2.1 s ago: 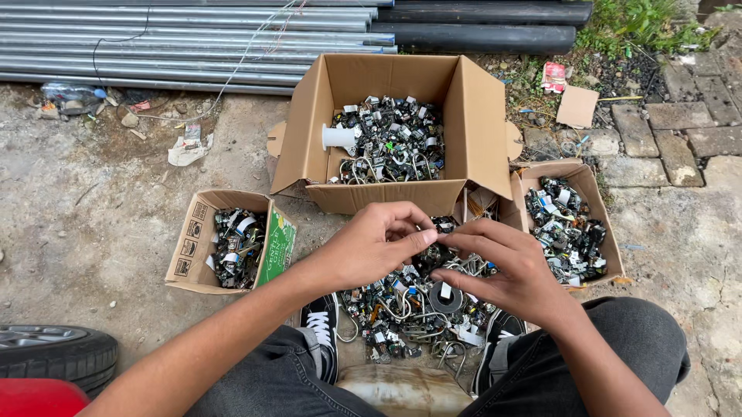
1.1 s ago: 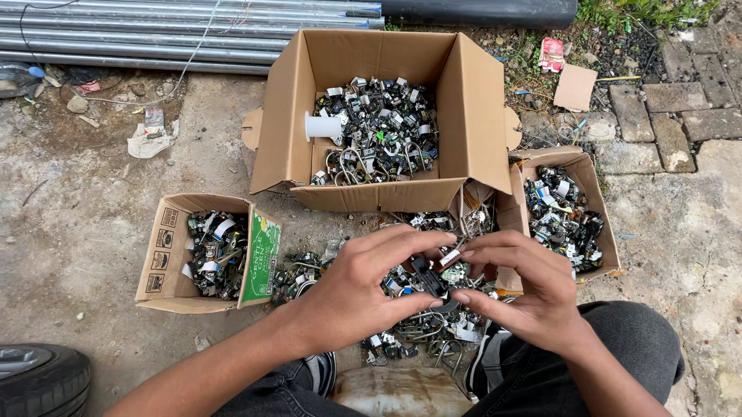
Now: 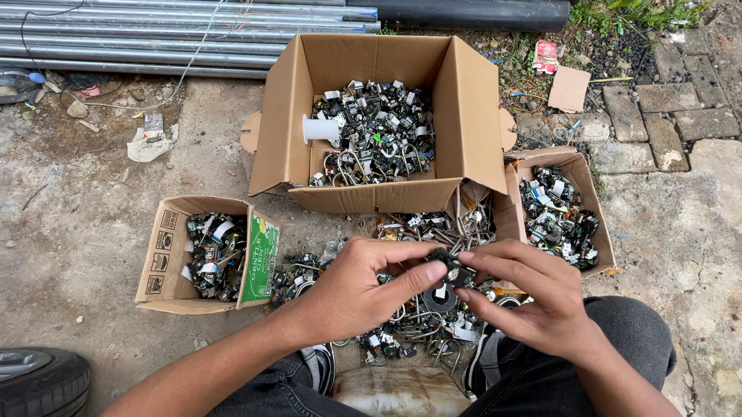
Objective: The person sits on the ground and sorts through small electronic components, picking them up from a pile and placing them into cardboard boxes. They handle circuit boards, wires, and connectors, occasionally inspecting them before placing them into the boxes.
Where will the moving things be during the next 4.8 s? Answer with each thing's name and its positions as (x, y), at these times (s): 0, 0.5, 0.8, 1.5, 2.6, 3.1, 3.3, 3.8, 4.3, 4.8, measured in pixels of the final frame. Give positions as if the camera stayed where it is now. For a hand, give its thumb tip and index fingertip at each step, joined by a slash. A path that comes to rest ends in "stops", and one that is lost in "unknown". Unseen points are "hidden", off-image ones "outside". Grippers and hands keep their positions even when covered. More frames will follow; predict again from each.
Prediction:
black optical pickup module with copper ribbon: (452, 270) (457, 287) (462, 283) (467, 286) (456, 260) (447, 255) (451, 257) (442, 258) (440, 260) (445, 255)
left hand: (440, 271)/(457, 253) (446, 303)/(465, 249) (451, 299)/(468, 253) (454, 290)/(457, 269) (449, 296)/(458, 209) (450, 273)/(454, 218) (443, 275)/(457, 220) (435, 269)/(448, 229) (447, 278)/(440, 229) (441, 272)/(447, 211)
right hand: (460, 291)/(463, 258) (466, 317)/(484, 278) (466, 307)/(487, 258) (455, 315)/(482, 253) (455, 285)/(466, 239) (472, 264)/(465, 228) (469, 273)/(476, 252) (465, 267)/(472, 246) (454, 281)/(455, 246) (462, 267)/(456, 243)

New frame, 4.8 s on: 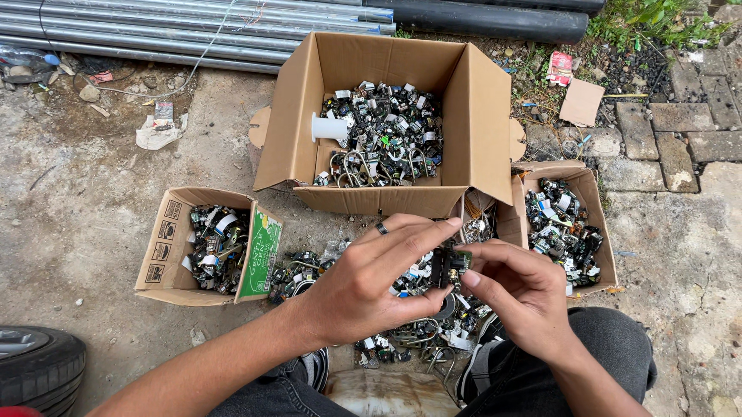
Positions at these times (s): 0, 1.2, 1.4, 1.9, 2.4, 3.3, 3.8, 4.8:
black optical pickup module with copper ribbon: (449, 265) (456, 272) (456, 284) (457, 269) (461, 256) (411, 233) (394, 163) hidden
left hand: (444, 282)/(454, 222) (460, 294)/(461, 242) (468, 304)/(472, 256) (450, 277)/(462, 245) (448, 256)/(470, 238) (393, 259)/(392, 247) (399, 231)/(390, 221) (388, 199)/(376, 196)
right hand: (465, 277)/(460, 253) (475, 284)/(467, 249) (467, 295)/(452, 255) (451, 291)/(467, 253) (447, 291)/(478, 235) (420, 242)/(415, 216) (394, 174)/(385, 157) (375, 154)/(375, 155)

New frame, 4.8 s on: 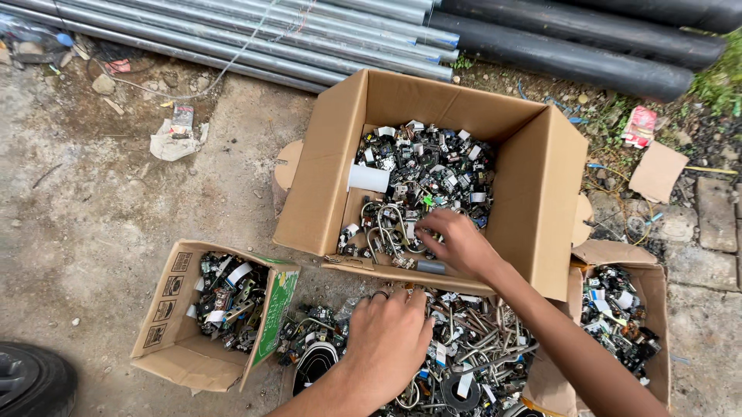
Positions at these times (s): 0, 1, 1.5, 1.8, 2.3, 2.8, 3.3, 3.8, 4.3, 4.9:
black plastic optical pickup module: hidden hidden hidden hidden (341, 301) (449, 364) outside outside outside outside
left hand: (433, 318)/(418, 306) (397, 408)/(391, 388) (332, 311)/(335, 302) (312, 314)/(319, 293) (342, 315)/(346, 297) (447, 373)/(461, 353) outside outside outside outside
right hand: (418, 233)/(417, 230) outside outside outside outside outside outside outside outside outside

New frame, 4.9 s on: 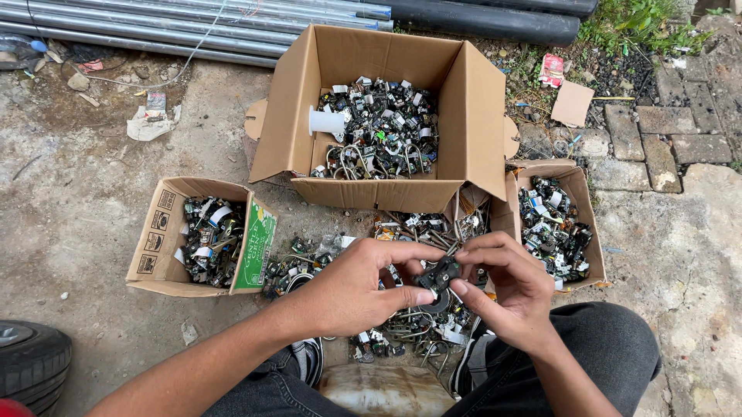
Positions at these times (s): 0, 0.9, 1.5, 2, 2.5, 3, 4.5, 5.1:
black plastic optical pickup module: (437, 277) (447, 265) (436, 261) (443, 258) (441, 263) (442, 262) (203, 255) (211, 254)
left hand: (431, 298)/(447, 258) (433, 276)/(446, 249) (431, 272)/(438, 242) (384, 264)/(432, 227) (427, 264)/(437, 251) (433, 267)/(441, 251) (199, 268)/(195, 253) (208, 272)/(210, 261)
right hand: (454, 282)/(459, 261) (451, 283)/(476, 257) (444, 279)/(448, 261) (451, 277)/(460, 257) (443, 280)/(466, 253) (438, 280)/(460, 255) (217, 256)/(201, 247) (214, 258)/(212, 251)

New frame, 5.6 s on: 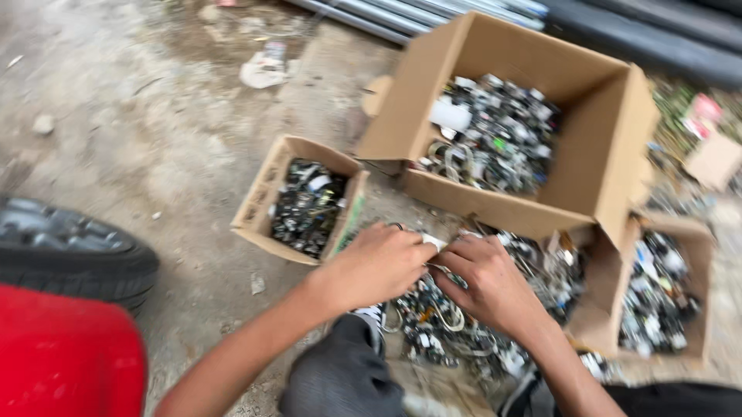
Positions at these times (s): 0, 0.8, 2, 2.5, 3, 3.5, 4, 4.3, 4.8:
black module with green circuit board: hidden hidden hidden (466, 243) (631, 380) (661, 392) (659, 386) (675, 398) (662, 374)
left hand: (424, 268)/(422, 260) (430, 244)/(434, 249) (390, 238)/(389, 238) (465, 263)/(466, 258) (624, 397)/(629, 387) (660, 413)/(668, 380) (669, 402)/(693, 381) outside/(721, 392) (665, 404)/(675, 356)
right hand: (435, 273)/(436, 269) (579, 344)/(579, 333) (496, 300)/(494, 288) (544, 317)/(542, 306) (661, 391)/(665, 370) outside/(693, 411) (664, 406)/(677, 389) (675, 411)/(690, 404) (676, 395)/(681, 380)

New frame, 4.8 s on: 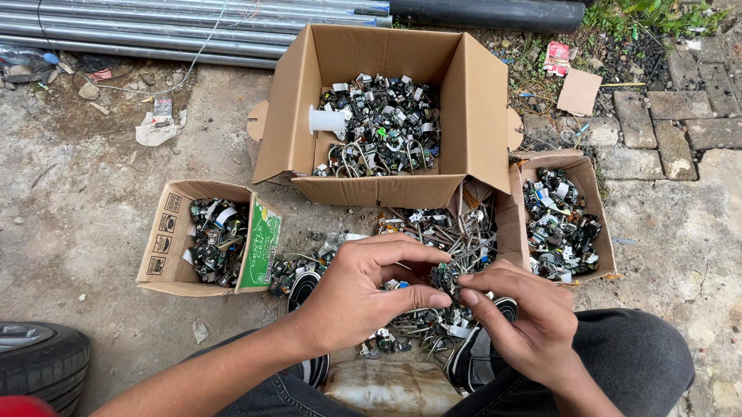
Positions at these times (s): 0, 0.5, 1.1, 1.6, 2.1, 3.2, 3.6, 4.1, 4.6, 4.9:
black module with green circuit board: (446, 280) (443, 269) (459, 264) (456, 263) (439, 256) (437, 263) (438, 263) (428, 271) stops
left hand: (443, 303)/(448, 262) (440, 292)/(443, 251) (440, 286)/(439, 262) (435, 275)/(446, 249) (424, 267)/(425, 244) (425, 258)/(438, 242) (425, 276)/(440, 241) (422, 254)/(421, 223) (441, 299)/(442, 236) (437, 292)/(442, 236)
right hand: (466, 293)/(466, 280) (466, 281)/(471, 254) (478, 275)/(480, 266) (470, 281)/(473, 269) (455, 284)/(457, 243) (430, 295)/(453, 234) (436, 285)/(466, 224) (434, 289)/(451, 272) (443, 293)/(458, 273) (440, 293)/(451, 275)

